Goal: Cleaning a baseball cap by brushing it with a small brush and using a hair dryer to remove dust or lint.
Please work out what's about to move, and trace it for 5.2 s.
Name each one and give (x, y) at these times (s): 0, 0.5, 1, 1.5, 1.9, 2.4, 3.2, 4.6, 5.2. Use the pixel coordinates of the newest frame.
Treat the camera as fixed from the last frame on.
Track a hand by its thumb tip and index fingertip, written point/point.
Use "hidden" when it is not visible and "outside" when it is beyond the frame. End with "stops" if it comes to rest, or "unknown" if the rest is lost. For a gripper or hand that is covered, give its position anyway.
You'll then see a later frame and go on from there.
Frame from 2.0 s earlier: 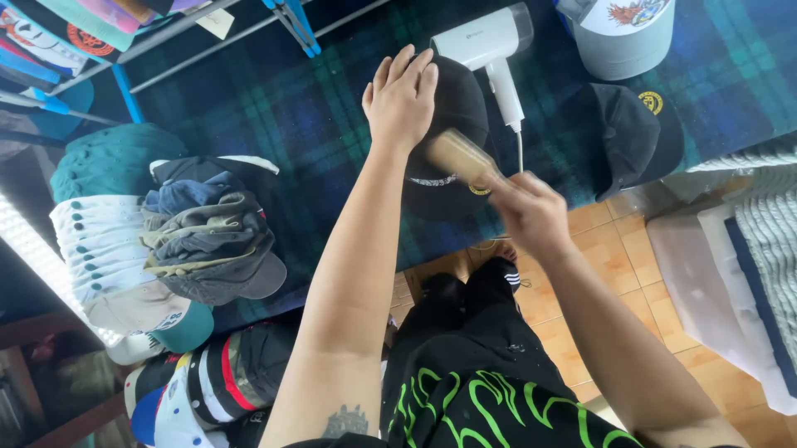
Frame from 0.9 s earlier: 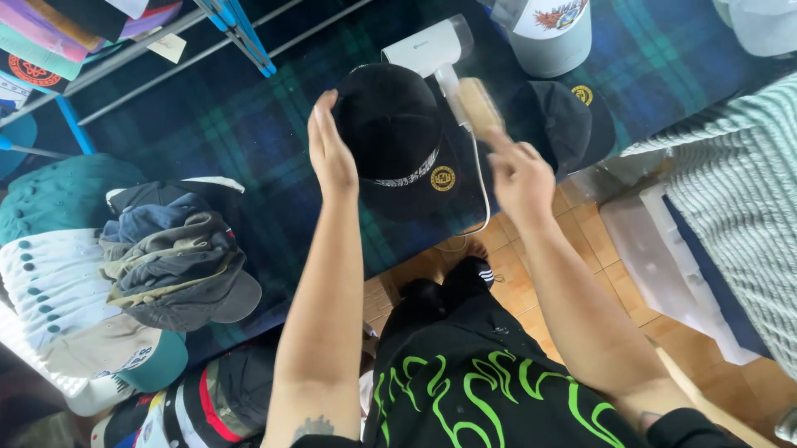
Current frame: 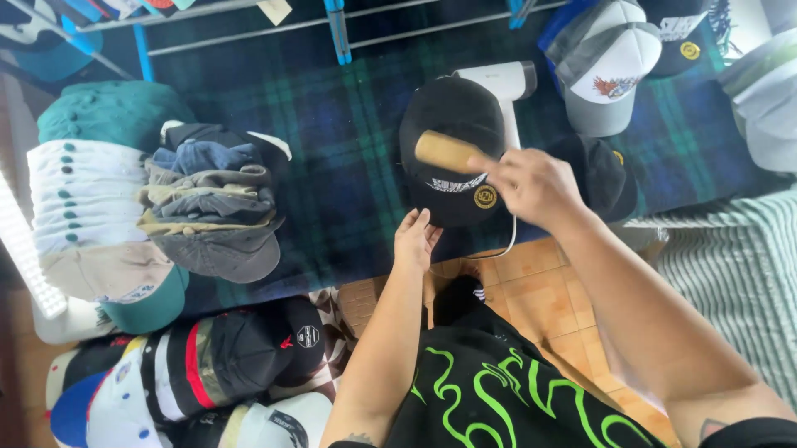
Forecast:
small wooden brush: (453, 154) (427, 195) (497, 191) (507, 169) (467, 148) (432, 83) (401, 170) (510, 72) (514, 103)
left hand: (427, 210)/(425, 208) (413, 212)/(424, 209) (417, 227)/(426, 213) (446, 215)/(442, 209) (448, 212)/(440, 207) (442, 213)/(430, 204) (432, 214)/(427, 207) (438, 204)/(427, 205) (433, 207)/(432, 204)
right hand: (487, 174)/(491, 175) (477, 212)/(439, 199) (547, 188)/(516, 190) (558, 172)/(535, 168) (512, 133)/(490, 135) (478, 76)/(452, 80) (418, 158)/(424, 157) (534, 45)/(521, 53) (543, 137)/(533, 113)

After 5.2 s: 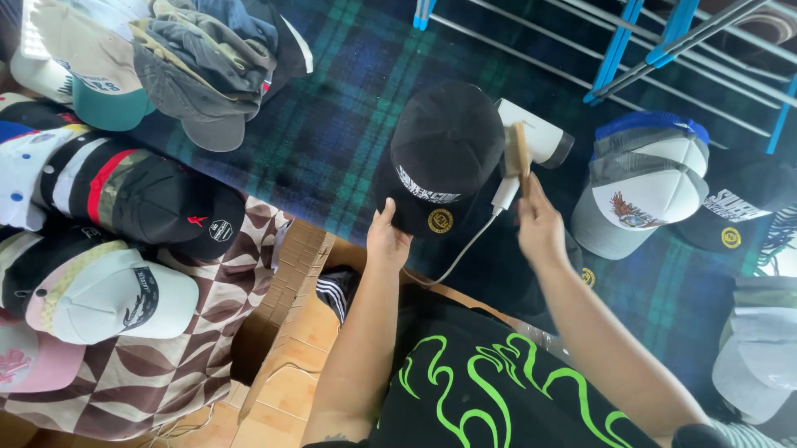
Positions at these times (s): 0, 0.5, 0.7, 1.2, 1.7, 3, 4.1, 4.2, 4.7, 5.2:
small wooden brush: (519, 157) (485, 240) (475, 232) (389, 195) (379, 216) (412, 259) (378, 190) (373, 169) (495, 252) (455, 253)
left hand: (390, 197)/(393, 196) (378, 202)/(390, 198) (365, 206)/(384, 204) (356, 218)/(401, 212) (326, 200)/(370, 190) (384, 196)/(385, 201) (358, 166)/(387, 185) (352, 171)/(388, 189) (340, 170)/(374, 184) (344, 170)/(376, 188)
right hand: (521, 205)/(530, 178) (507, 279)/(506, 253) (501, 268)/(494, 245) (415, 234)/(399, 203) (410, 252)/(394, 223) (397, 302)/(414, 278) (381, 233)/(383, 214) (362, 208)/(377, 187) (466, 283)/(488, 265) (434, 290)/(457, 268)

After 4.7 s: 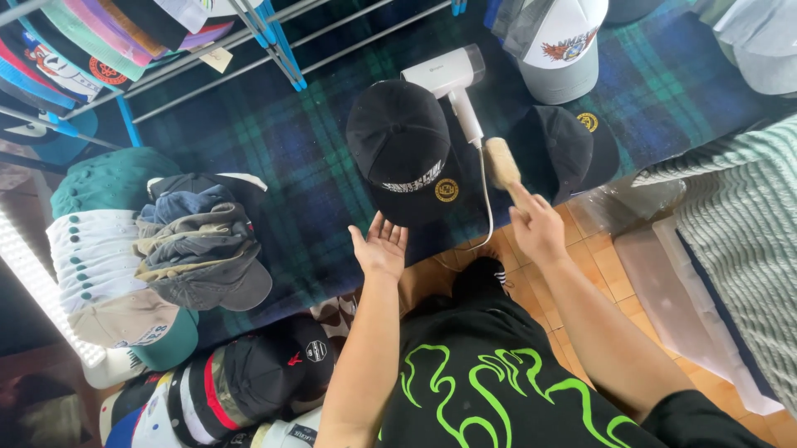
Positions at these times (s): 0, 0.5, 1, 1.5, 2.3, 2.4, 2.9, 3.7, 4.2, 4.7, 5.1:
small wooden brush: (506, 169) (480, 198) (451, 104) (383, 142) (507, 161) (511, 147) (511, 132) (518, 141) stops
white handheld hair dryer: (446, 76) (446, 76) (446, 76) (446, 76) (446, 76) (446, 76) (446, 76) (458, 45) (454, 24) (470, 39) (471, 28)
left hand: (350, 228)/(380, 214) (352, 225)/(384, 215) (391, 217)/(407, 219) (375, 227)/(393, 223) (389, 221)/(404, 222) (392, 222)/(406, 223) (383, 214)/(390, 219) (402, 206)/(394, 207) (401, 213)/(398, 216) (403, 210)/(402, 213) (406, 208)/(404, 211)
right hand: (510, 211)/(510, 184) (494, 238)/(492, 208) (463, 153)/(462, 120) (426, 171)/(408, 157) (516, 191)/(521, 175) (517, 179)/(524, 159) (503, 159)/(516, 114) (480, 98)/(479, 78) (493, 74)/(477, 44) (510, 83)/(492, 58) (518, 71)/(502, 37)

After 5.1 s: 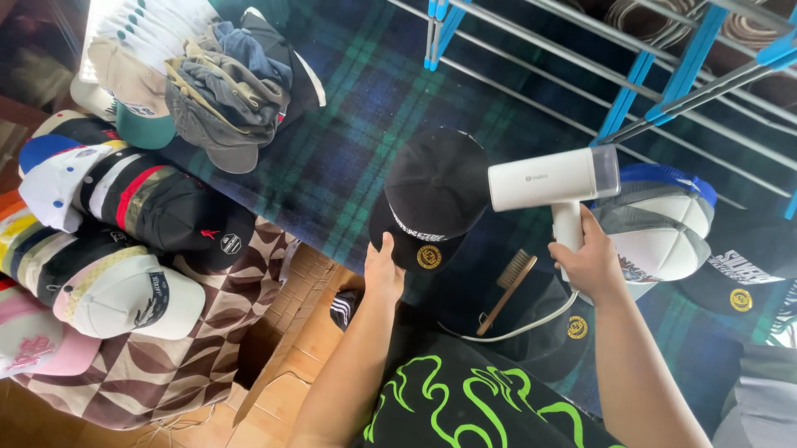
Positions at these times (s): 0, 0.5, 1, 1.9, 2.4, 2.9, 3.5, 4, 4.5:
white handheld hair dryer: (554, 182) (535, 160) (485, 126) (409, 124) (374, 133) (343, 149) (327, 147) (316, 154) (311, 174)
left hand: (385, 232)/(384, 231) (386, 230)/(383, 228) (394, 239)/(390, 233) (387, 245)/(388, 242) (398, 244)/(396, 236) (394, 245)/(396, 237) (394, 245)/(397, 236) (397, 244)/(397, 236) (342, 220)/(350, 204)
right hand: (556, 245)/(579, 208) (535, 227)/(567, 176) (516, 196)/(519, 140) (463, 175)/(442, 122) (431, 161)/(408, 123) (400, 167)/(365, 142) (372, 156)/(360, 144) (365, 169)/(347, 153) (372, 185)/(326, 167)

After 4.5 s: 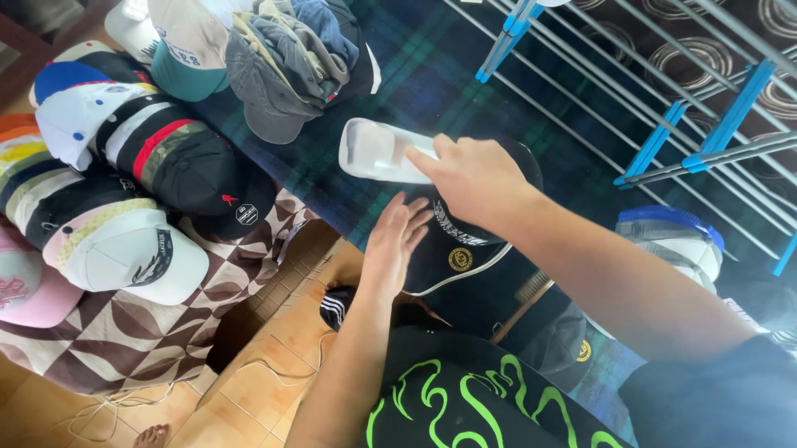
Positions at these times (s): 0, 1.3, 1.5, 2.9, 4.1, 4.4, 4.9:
white handheld hair dryer: (391, 154) (415, 118) (422, 115) (433, 105) (396, 206) (415, 256) (439, 277)
left hand: (403, 207)/(403, 193) (416, 144)/(406, 154) (412, 142)/(407, 148) (417, 122)/(410, 129) (413, 240)/(407, 235) (437, 283)/(430, 277) (472, 301)/(469, 300)
right hand: (452, 176)/(410, 149) (476, 182)/(496, 162) (478, 178)/(497, 160) (484, 177)/(499, 160) (485, 181)/(500, 152) stops

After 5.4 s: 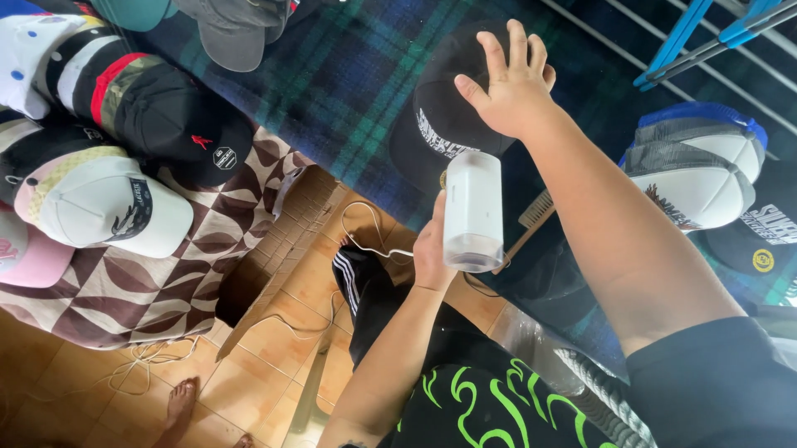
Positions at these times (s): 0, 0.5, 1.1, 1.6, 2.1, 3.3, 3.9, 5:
white handheld hair dryer: (472, 212) (519, 205) (523, 208) (478, 224) (445, 211) (390, 153) (365, 91) (402, 192)
left hand: (468, 235)/(438, 195) (483, 212)/(489, 180) (484, 215)/(493, 179) (454, 248)/(448, 201) (436, 242)/(416, 193) (394, 191)/(365, 163) (375, 131)/(346, 112) (412, 225)/(382, 201)

